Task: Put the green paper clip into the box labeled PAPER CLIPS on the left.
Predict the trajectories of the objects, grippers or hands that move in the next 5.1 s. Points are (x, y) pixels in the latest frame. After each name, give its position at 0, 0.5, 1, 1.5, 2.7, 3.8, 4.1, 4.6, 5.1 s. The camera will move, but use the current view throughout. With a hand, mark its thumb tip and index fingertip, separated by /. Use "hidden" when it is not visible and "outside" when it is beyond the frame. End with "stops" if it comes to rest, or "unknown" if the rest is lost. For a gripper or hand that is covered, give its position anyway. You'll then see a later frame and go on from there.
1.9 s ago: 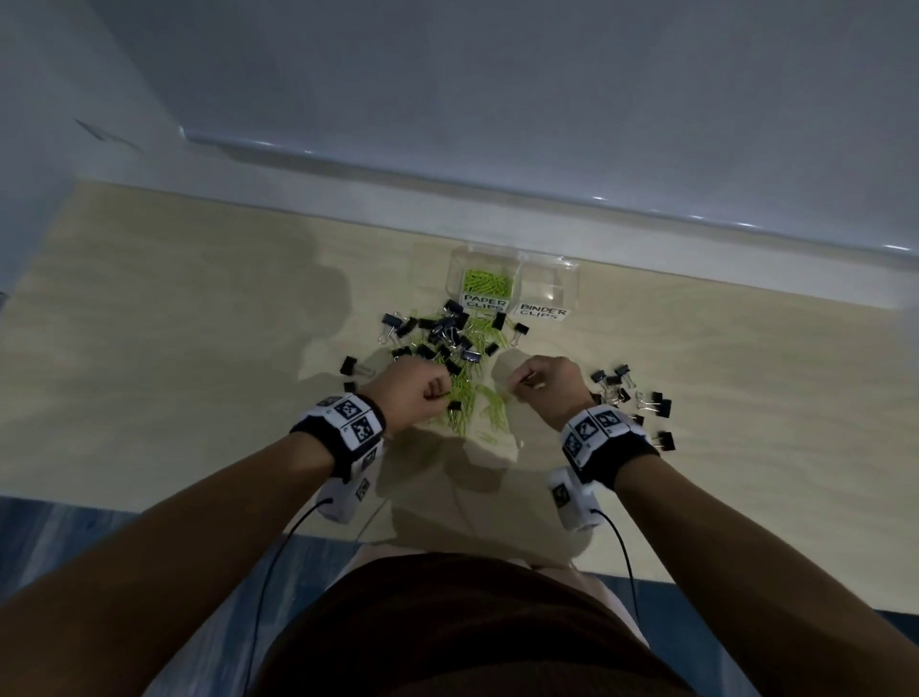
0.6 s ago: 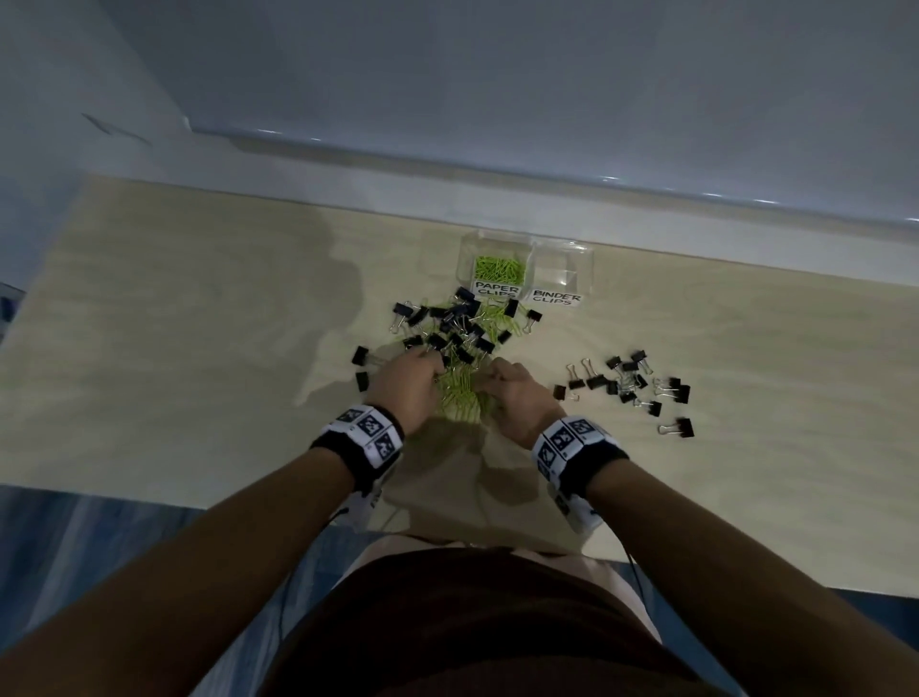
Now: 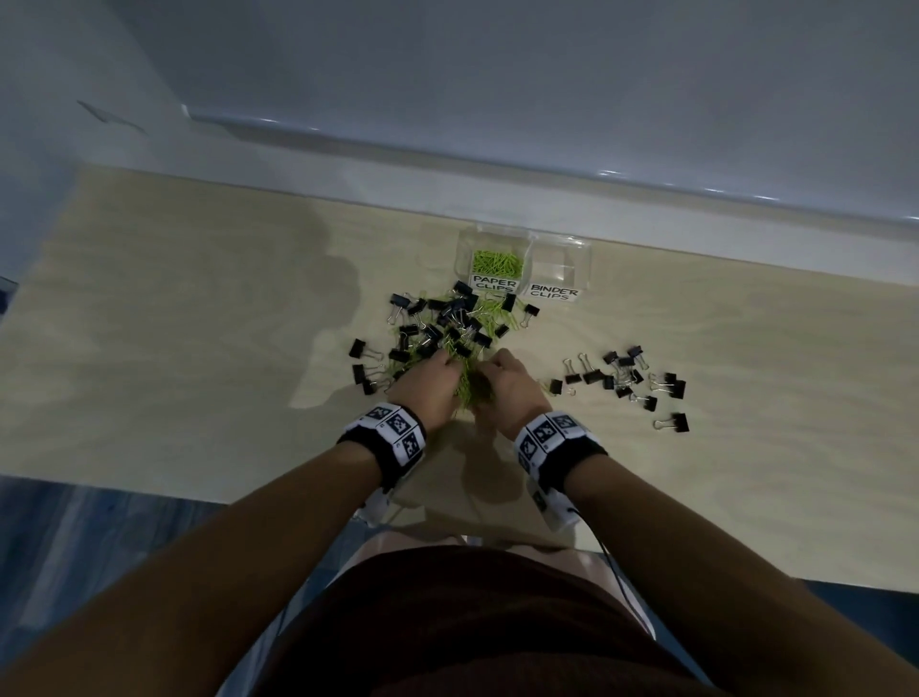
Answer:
bunch of green paper clips: (464, 384) (486, 377) (463, 370) (463, 370) (418, 388) (458, 377) stops
black binder clip: hidden hidden hidden hidden hidden (493, 344) (510, 353) (509, 355) (566, 349)
left hand: (458, 398)/(456, 373) (463, 377)/(464, 379) (492, 249)/(490, 257) (423, 383)/(423, 373) (406, 384)/(406, 375) (435, 366)/(429, 345) (435, 362)/(426, 355) (403, 341)/(402, 324) (352, 332)/(360, 323)
right hand: (480, 405)/(474, 372) (521, 375)/(513, 371) (517, 249)/(509, 234) (475, 351)/(453, 341) (434, 375)/(436, 361) (507, 353)/(486, 333) (526, 353)/(523, 356) (528, 369)/(498, 344) (560, 356)/(559, 339)

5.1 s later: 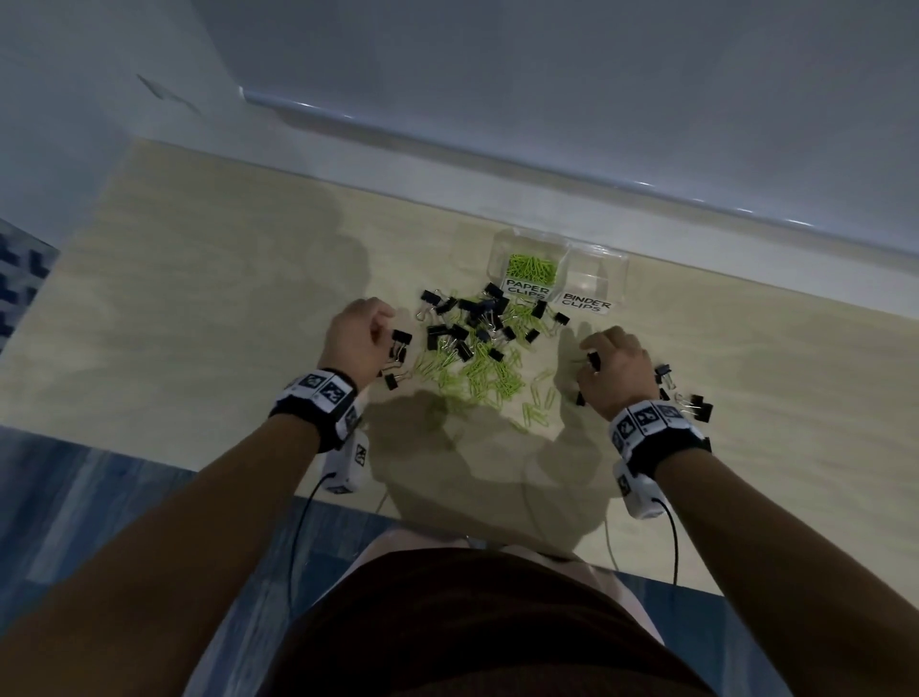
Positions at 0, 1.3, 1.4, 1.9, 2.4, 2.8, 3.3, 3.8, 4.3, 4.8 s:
bunch of green paper clips: (480, 377) (485, 378) (487, 376) (514, 372) (520, 375) (520, 375) (515, 382) (520, 381) stops
left hand: (382, 325)/(392, 316) (453, 406)/(455, 368) (452, 404)/(459, 366) (486, 373)/(484, 367) (532, 262)/(529, 266) (523, 320)/(524, 312) (495, 381)/(502, 365) (509, 339)/(510, 333) (538, 246)/(541, 244) (492, 393)/(507, 355)
right hand: (588, 368)/(587, 350) (525, 392)/(534, 352) (502, 402)/(515, 351) (538, 380)/(531, 374) (558, 257)/(554, 250) (560, 353)/(547, 343) (536, 388)/(514, 363) (546, 332)/(545, 328) (570, 271)/(562, 253) (540, 416)/(533, 366)

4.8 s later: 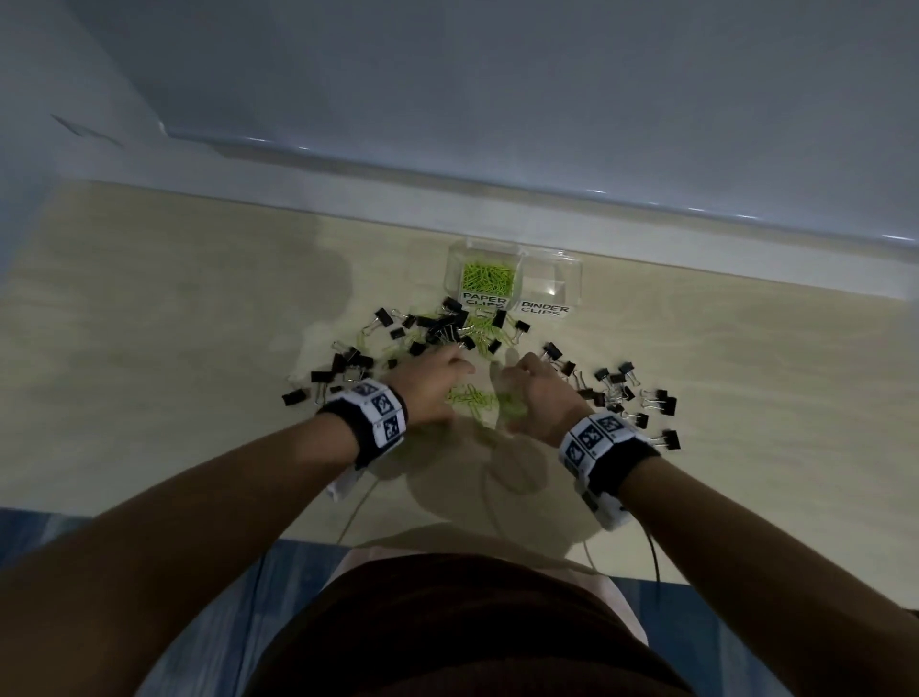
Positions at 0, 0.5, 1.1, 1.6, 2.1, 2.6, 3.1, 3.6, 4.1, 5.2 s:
black binder clip: (498, 319) (498, 319) (498, 319) (498, 319) (498, 319) (498, 319) (531, 329) (565, 339) hidden hidden
left hand: (457, 410)/(469, 369) (451, 389)/(451, 386) (472, 328)/(476, 323) (505, 250)/(513, 249) (495, 353)/(498, 341) (485, 361)/(497, 347) (484, 367)/(479, 358) (396, 331)/(399, 339) (428, 383)/(424, 363) (306, 346)/(317, 334)
right hand: (507, 427)/(496, 378) (483, 405)/(474, 391) (507, 286)/(504, 288) (550, 301)/(527, 297) (538, 365)/(521, 336) (575, 371)/(572, 347) (513, 347)/(497, 330) (574, 350)/(559, 337) (499, 352)/(483, 343) (574, 357)/(569, 351)

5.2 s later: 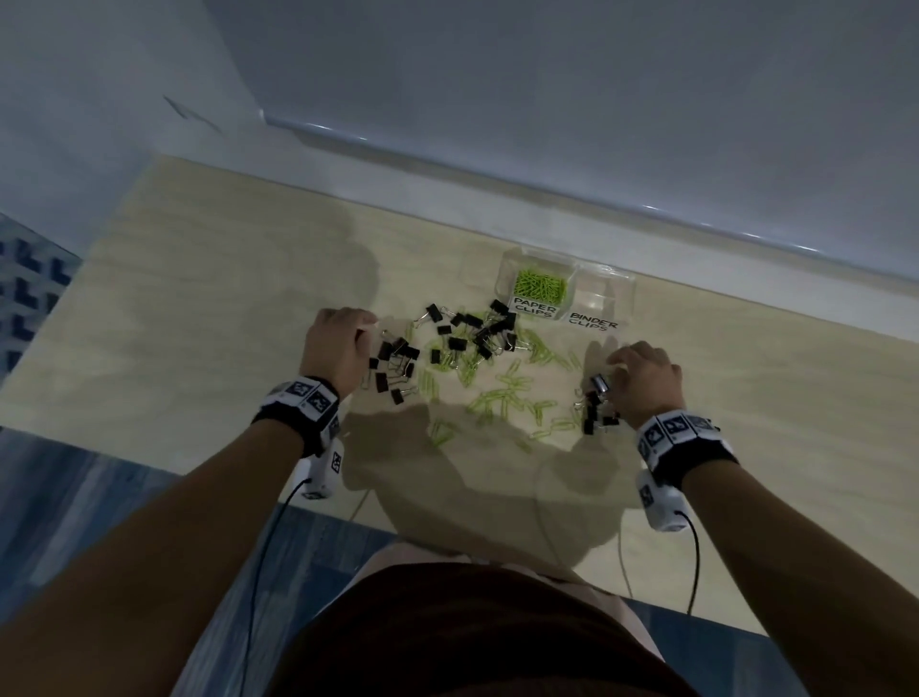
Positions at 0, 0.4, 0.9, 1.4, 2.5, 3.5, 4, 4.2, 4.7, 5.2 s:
bunch of green paper clips: (503, 398) (503, 398) (503, 398) (503, 398) (482, 396) (485, 396) (482, 388) (496, 394) (491, 393) (503, 388)
left hand: (361, 331)/(371, 320) (434, 360)/(435, 339) (448, 370)/(450, 350) (448, 357)/(445, 359) (460, 367)/(466, 350) (409, 356)/(412, 347) (456, 429)/(452, 368) (473, 409)/(471, 368) (466, 419)/(464, 360) (480, 392)/(485, 383)
right hand: (620, 373)/(614, 366) (497, 360)/(474, 333) (517, 378)/(504, 364) (592, 372)/(576, 364) (497, 376)/(478, 357) (499, 343)/(498, 334) (506, 329)/(507, 323) (591, 355)/(594, 351) (512, 423)/(515, 371) (529, 391)/(521, 387)

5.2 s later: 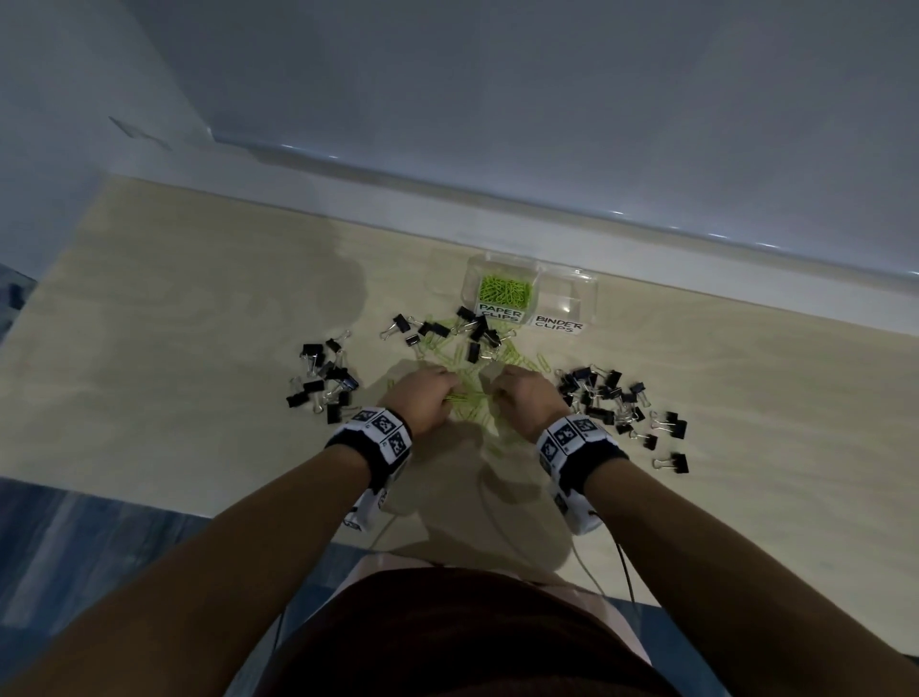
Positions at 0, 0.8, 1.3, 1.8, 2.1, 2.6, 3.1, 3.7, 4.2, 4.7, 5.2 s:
bunch of green paper clips: (471, 395) (483, 402) (483, 402) (476, 413) (479, 414) (480, 405) stops
left hand: (449, 400)/(455, 391) (504, 282)/(509, 273) (397, 386)/(396, 367) (454, 436)/(454, 378) (460, 438)/(456, 379) (467, 398)/(470, 389) (489, 343)/(492, 339) (491, 301)/(494, 301) (470, 381)/(464, 365) (422, 374)/(418, 349) (472, 383)/(474, 359)
right hand: (498, 396)/(490, 393) (548, 288)/(536, 281) (535, 359)/(527, 347) (528, 425)/(517, 399) (498, 459)/(516, 404) (493, 413)/(482, 391) (530, 329)/(530, 322) (519, 334)/(505, 335) (506, 362)/(492, 348) (518, 361)/(510, 357) (493, 354)/(497, 353)

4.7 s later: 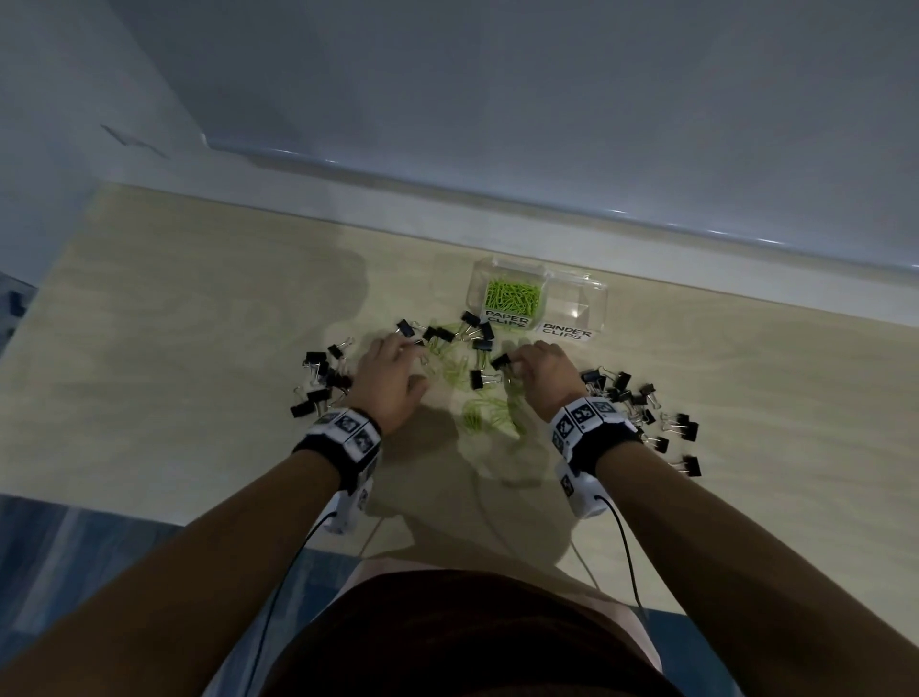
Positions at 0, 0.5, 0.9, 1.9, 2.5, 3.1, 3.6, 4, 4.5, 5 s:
bunch of green paper clips: (485, 414) (485, 414) (485, 414) (485, 414) (485, 414) (485, 414) (485, 414) (475, 394) (484, 409) (494, 415)
black binder clip: (470, 319) (470, 319) (470, 319) (470, 319) (470, 319) (474, 318) (422, 312) (379, 306) stops
black binder clip: (477, 379) (473, 378) (385, 383) hidden hidden hidden hidden hidden hidden hidden
black binder clip: (500, 361) (507, 358) (578, 386) hidden hidden hidden hidden hidden hidden hidden
black binder clip: (482, 345) (482, 345) (482, 345) (482, 345) (524, 356) (564, 367) hidden hidden hidden hidden
left hand: (428, 381)/(423, 355) (480, 389)/(481, 365) (400, 391)/(392, 369) (386, 358)/(391, 343) (410, 338)/(416, 339) (482, 320)/(472, 311) (400, 328)/(415, 308) (459, 384)/(460, 382) (436, 388)/(473, 363) (482, 422)/(479, 390)
right hand: (525, 366)/(517, 362) (501, 359)/(504, 358) (592, 373)/(583, 374) (554, 389)/(562, 370) (520, 362)/(494, 342) (570, 386)/(563, 364) (515, 369)/(494, 334) (505, 392)/(476, 371) (522, 409)/(488, 370) (512, 406)/(493, 384)

